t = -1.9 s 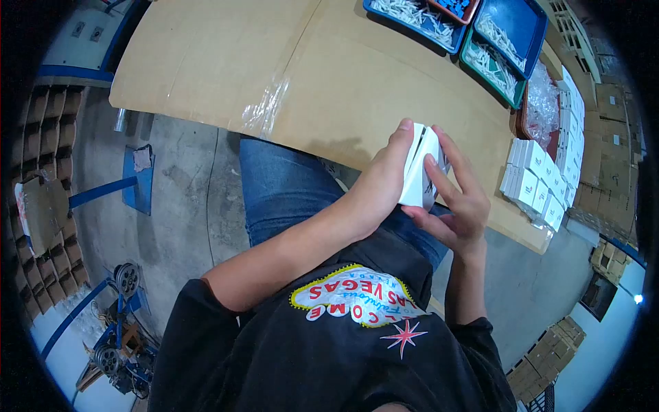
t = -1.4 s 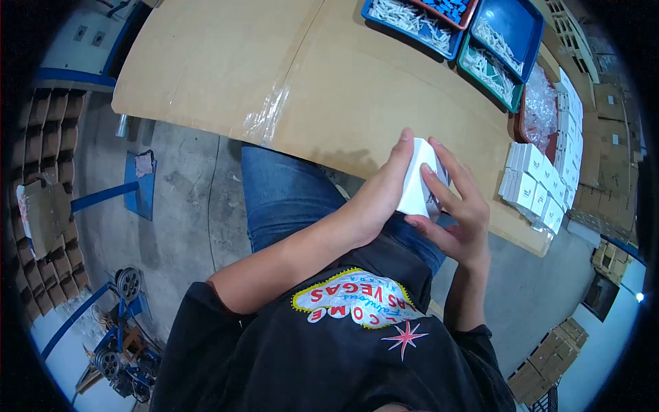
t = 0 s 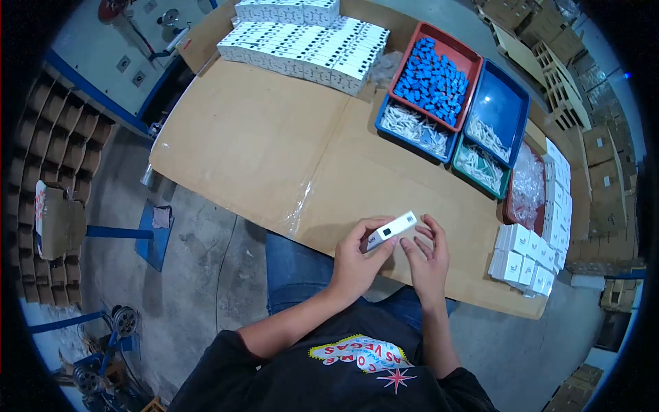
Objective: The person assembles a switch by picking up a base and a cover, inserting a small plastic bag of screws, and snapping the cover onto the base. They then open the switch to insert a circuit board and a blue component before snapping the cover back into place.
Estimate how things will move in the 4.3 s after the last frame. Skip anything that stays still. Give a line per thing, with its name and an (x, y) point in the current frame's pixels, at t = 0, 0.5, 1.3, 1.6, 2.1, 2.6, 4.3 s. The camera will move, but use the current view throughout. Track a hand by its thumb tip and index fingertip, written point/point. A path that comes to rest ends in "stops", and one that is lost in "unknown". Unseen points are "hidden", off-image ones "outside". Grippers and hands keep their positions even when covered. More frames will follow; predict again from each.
white square switch box: (390, 231) (392, 104) (330, 18) (328, 18) (327, 17) hidden hidden
left hand: (397, 245)/(395, 229) (318, 158)/(306, 138) (319, 161)/(302, 139) unknown
right hand: (405, 244)/(419, 220) (395, 115)/(400, 98) (321, 17)/(336, 10) (318, 19)/(331, 12) (319, 20)/(335, 14) (395, 174)/(393, 170) unknown

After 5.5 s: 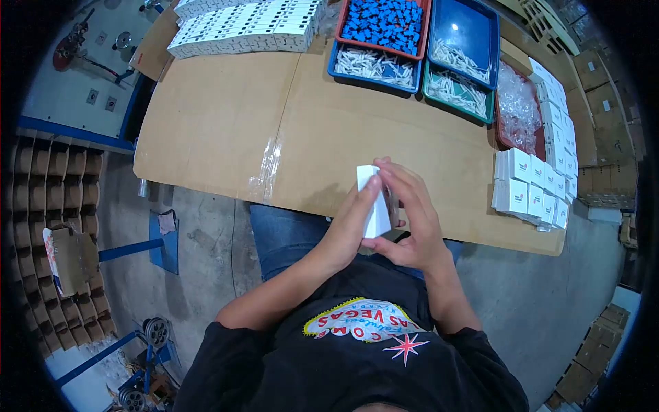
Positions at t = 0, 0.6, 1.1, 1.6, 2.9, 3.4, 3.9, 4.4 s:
white square switch box: (376, 202) (377, 194) (376, 185) (378, 181) (377, 187) (376, 190) (385, 196) (407, 187)
left hand: (367, 170)/(392, 170) (354, 158)/(388, 153) (359, 155)/(392, 154) (362, 157)/(388, 157) (375, 176)/(359, 140) (370, 226)/(351, 145) (379, 247)/(369, 154) (423, 254)/(378, 149)
right hand: (363, 241)/(380, 176) (377, 234)/(377, 162) (371, 221)/(375, 154) (385, 216)/(380, 151) (414, 206)/(383, 153) (382, 204)/(384, 158) (383, 245)/(395, 167) (428, 203)/(405, 157)

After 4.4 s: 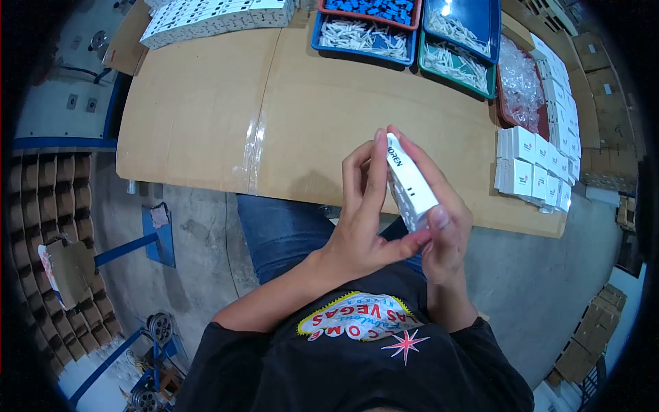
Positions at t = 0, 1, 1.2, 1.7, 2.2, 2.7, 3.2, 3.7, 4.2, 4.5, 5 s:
white square switch box: (409, 182) (410, 197) (412, 197) (409, 198) (376, 174) (396, 181) (392, 175) (377, 169) (394, 197) (391, 197) (367, 174)
left hand: (427, 261)/(372, 134) (416, 287)/(400, 150) (419, 282)/(401, 150) (420, 273)/(395, 152) (386, 213)/(349, 115) (397, 190)/(376, 122) (384, 171)/(383, 137) (380, 207)/(360, 110) (416, 255)/(395, 136) (414, 246)/(394, 138) (315, 136)/(372, 123)
right hand: (436, 206)/(405, 143) (430, 238)/(415, 144) (436, 238)/(417, 146) (447, 233)/(410, 149) (435, 226)/(417, 134) (379, 245)/(415, 154) (379, 243)/(404, 155) (401, 215)/(407, 155) (404, 242)/(420, 165) (392, 243)/(418, 169) (362, 229)/(374, 162)

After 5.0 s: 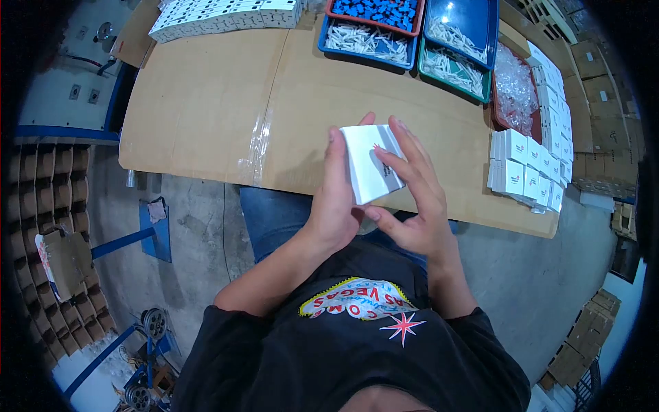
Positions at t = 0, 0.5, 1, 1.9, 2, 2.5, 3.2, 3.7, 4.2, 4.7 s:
white square switch box: (372, 163) (390, 180) (381, 183) (385, 180) (388, 184) (394, 177) (402, 166) (409, 159) (396, 161) (382, 149)
left hand: (328, 127)/(376, 120) (360, 140)/(402, 145) (356, 152)/(392, 154) (362, 154)/(379, 140) (371, 158)/(372, 134) (399, 191)/(381, 126) (408, 197)/(376, 127) (428, 221)/(402, 116) (409, 226)/(391, 124) (353, 112)/(389, 118)
right hand: (366, 213)/(379, 152) (374, 216)/(384, 145) (391, 223)/(380, 150) (411, 222)/(384, 147) (412, 236)/(389, 148) (391, 246)/(406, 141) (421, 197)/(408, 140) (425, 221)/(424, 129) (412, 199)/(398, 140) (394, 189)/(404, 115)

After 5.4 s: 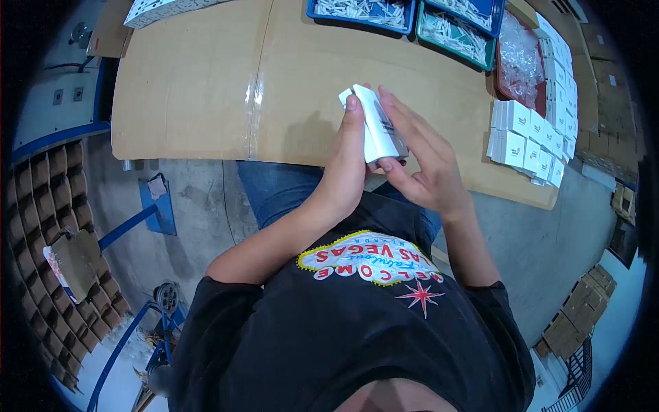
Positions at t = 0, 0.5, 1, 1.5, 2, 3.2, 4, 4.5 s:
white square switch box: (376, 126) (367, 145) (365, 150) (358, 144) (346, 139) (393, 137) (404, 120) (383, 140)
left hand: (348, 98)/(380, 95) (362, 129)/(339, 94) (345, 131)/(338, 91) (342, 125)/(344, 90) (337, 143)/(333, 77) (394, 151)/(398, 108) (394, 187)/(383, 80) (395, 198)/(370, 73)
right hand: (382, 165)/(383, 106) (385, 180)/(379, 120) (386, 189)/(379, 124) (380, 189)/(371, 121) (388, 165)/(386, 101) (383, 188)/(421, 90) (400, 184)/(413, 96) (398, 205)/(412, 108)

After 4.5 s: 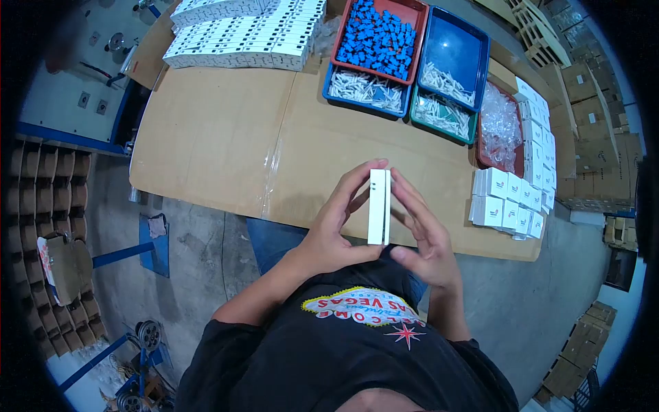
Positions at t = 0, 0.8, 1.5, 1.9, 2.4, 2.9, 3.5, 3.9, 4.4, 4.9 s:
white square switch box: (379, 207) (380, 223) (393, 217) (389, 212) (393, 213) (409, 210) (402, 214) (391, 210) (373, 190) (383, 187)
left hand: (386, 250)/(373, 159) (379, 209)/(392, 208) (400, 230)/(386, 178) (400, 248)/(377, 171) (401, 281)/(376, 165) (412, 268)/(392, 166) (401, 269)/(384, 173) (398, 263)/(374, 172) (337, 164)/(383, 159) (365, 171)/(389, 178)
right hand: (388, 253)/(399, 185) (371, 257)/(387, 200) (403, 256)/(406, 198) (386, 248)/(398, 183) (399, 267)/(407, 181) (416, 256)/(419, 182) (421, 251)/(414, 192) (414, 245)/(399, 190) (398, 226)/(395, 188) (393, 223)/(398, 187)

